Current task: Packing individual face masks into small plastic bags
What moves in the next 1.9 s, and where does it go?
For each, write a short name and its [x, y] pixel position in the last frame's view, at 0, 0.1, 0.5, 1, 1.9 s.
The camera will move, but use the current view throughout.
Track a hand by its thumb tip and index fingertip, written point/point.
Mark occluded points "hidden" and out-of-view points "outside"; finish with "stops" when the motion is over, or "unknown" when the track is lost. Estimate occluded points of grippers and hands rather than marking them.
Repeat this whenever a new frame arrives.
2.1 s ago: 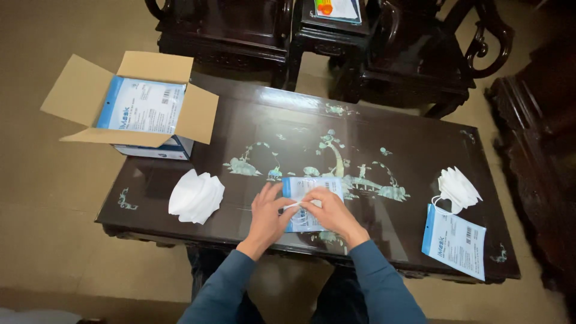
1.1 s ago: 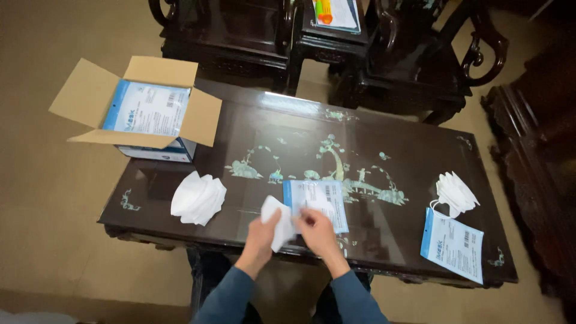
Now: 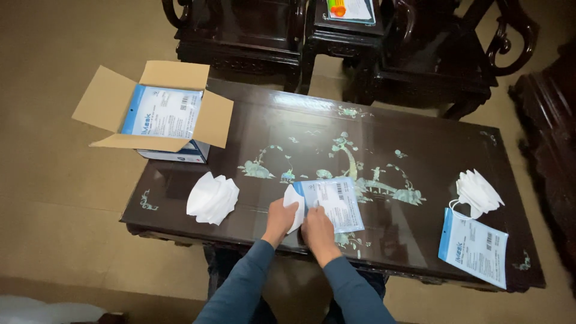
blue and white plastic mask bag: [330, 205] [330, 206] [332, 205] [320, 200] [335, 188]
left hand: [299, 204]/[293, 202] [300, 206]/[293, 203] [306, 206]/[303, 207] [304, 187]/[310, 204] [325, 193]/[322, 190]
right hand: [307, 220]/[312, 217] [312, 217]/[315, 218] [311, 221]/[313, 217] [306, 222]/[306, 215] [350, 200]/[343, 200]

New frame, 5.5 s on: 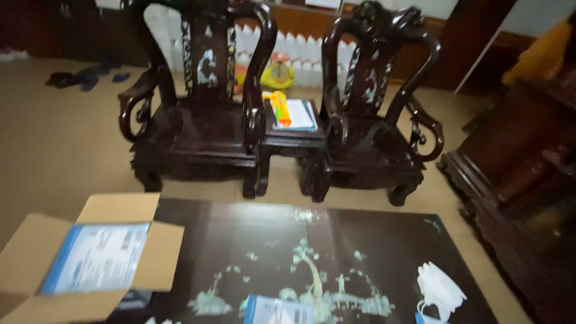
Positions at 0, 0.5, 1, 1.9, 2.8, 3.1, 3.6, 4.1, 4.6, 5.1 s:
blue and white plastic mask bag: [279, 313] [279, 313] [279, 313] outside [318, 310] [325, 321] stops
white folded face mask: hidden hidden hidden hidden hidden outside [177, 319] [255, 319] [257, 312] outside

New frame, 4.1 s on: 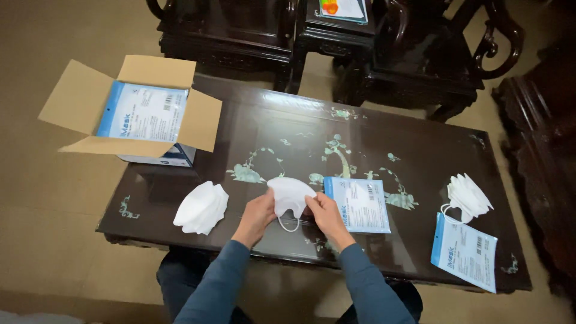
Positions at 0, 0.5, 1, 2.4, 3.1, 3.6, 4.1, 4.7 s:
blue and white plastic mask bag: [357, 205] [357, 205] [357, 205] [359, 206] [340, 204] [332, 212] [315, 220] [319, 222]
white folded face mask: [291, 195] [292, 190] [292, 202] [294, 216] [314, 223] [311, 222] hidden hidden
left hand: [273, 189]/[281, 193] [283, 203]/[273, 192] [287, 214]/[286, 209] [303, 212]/[302, 215] [315, 223]/[310, 220] [312, 213]/[323, 215] [310, 218]/[311, 216] [312, 219]/[307, 222]
right hand: [308, 198]/[307, 205] [302, 206]/[311, 188] [303, 214]/[300, 208] [337, 213]/[342, 211] [332, 221]/[332, 218] [319, 229]/[320, 226] [342, 226]/[357, 214] [329, 226]/[334, 220]

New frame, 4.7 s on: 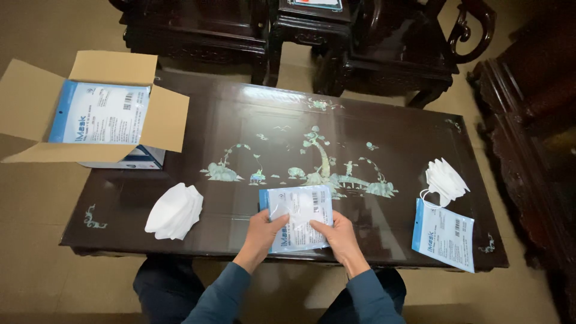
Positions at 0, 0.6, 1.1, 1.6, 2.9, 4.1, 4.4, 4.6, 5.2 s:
blue and white plastic mask bag: [297, 218] [285, 205] [303, 205] [297, 207] [343, 196] stops
white folded face mask: hidden hidden hidden hidden [173, 206] [279, 202] [275, 210] [277, 214] [279, 211]
left hand: [289, 215]/[285, 218] [275, 199]/[268, 204] [285, 202]/[281, 190] [279, 216]/[278, 200] [184, 208]/[172, 197] [265, 209]/[264, 216] [265, 214]/[249, 199] [274, 222]/[270, 210] [273, 224]/[275, 222]
right hand: [307, 221]/[313, 215] [306, 226]/[305, 207] [314, 216]/[312, 202] [290, 226]/[292, 208] [329, 214]/[331, 200] [301, 208]/[296, 210] [289, 219]/[307, 199] [285, 223]/[292, 202] [283, 215]/[276, 212]

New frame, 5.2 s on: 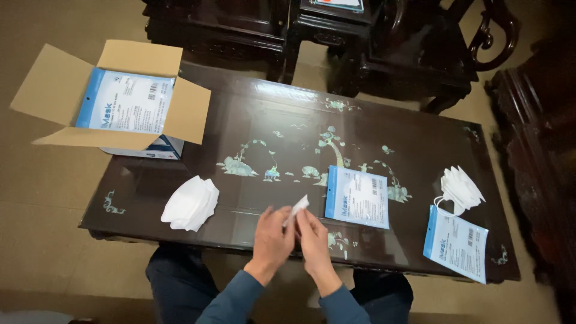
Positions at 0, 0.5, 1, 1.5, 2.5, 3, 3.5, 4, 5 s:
blue and white plastic mask bag: [357, 196] [357, 196] [361, 195] [339, 202] [311, 214] [315, 219] [309, 215] [327, 211] [353, 199]
white folded face mask: [297, 210] [290, 220] [284, 220] [305, 217] hidden hidden hidden hidden hidden
left hand: [290, 222]/[292, 220] [287, 214]/[292, 221] [280, 213]/[286, 213] [305, 213]/[303, 212] [308, 211]/[314, 209] [308, 212]/[301, 222] [296, 211]/[272, 192] [311, 214]/[309, 196] [277, 210]/[269, 195]
right hand: [301, 214]/[293, 210] [319, 206]/[324, 199] [339, 202]/[343, 200] [325, 216]/[326, 216] [327, 220]/[340, 210] [332, 225]/[332, 215] [295, 252]/[309, 213] [330, 221]/[327, 210] [349, 213]/[349, 200]

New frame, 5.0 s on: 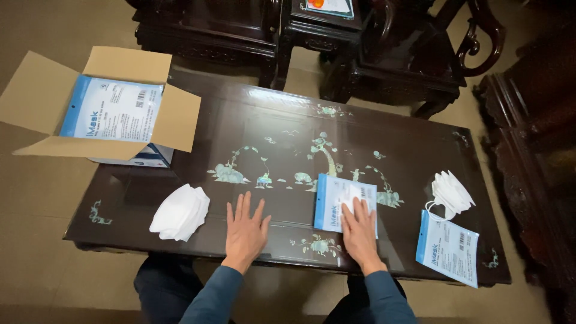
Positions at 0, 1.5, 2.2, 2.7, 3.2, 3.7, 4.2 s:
blue and white plastic mask bag: [346, 205] [334, 209] stops
white folded face mask: hidden [176, 208] [282, 214] [279, 214] [279, 217] [274, 214] [286, 232]
left hand: [270, 218]/[261, 203] [177, 209]/[172, 197] [251, 210]/[272, 208] [271, 218]/[253, 202] [276, 230]/[272, 219] [272, 224]/[268, 223] [287, 227]/[288, 234]
right hand: [342, 220]/[342, 206] [324, 226]/[327, 209] [300, 224]/[294, 219] [292, 223]/[305, 208] [285, 235]/[286, 220] [299, 224]/[296, 215] [295, 224]/[291, 226]

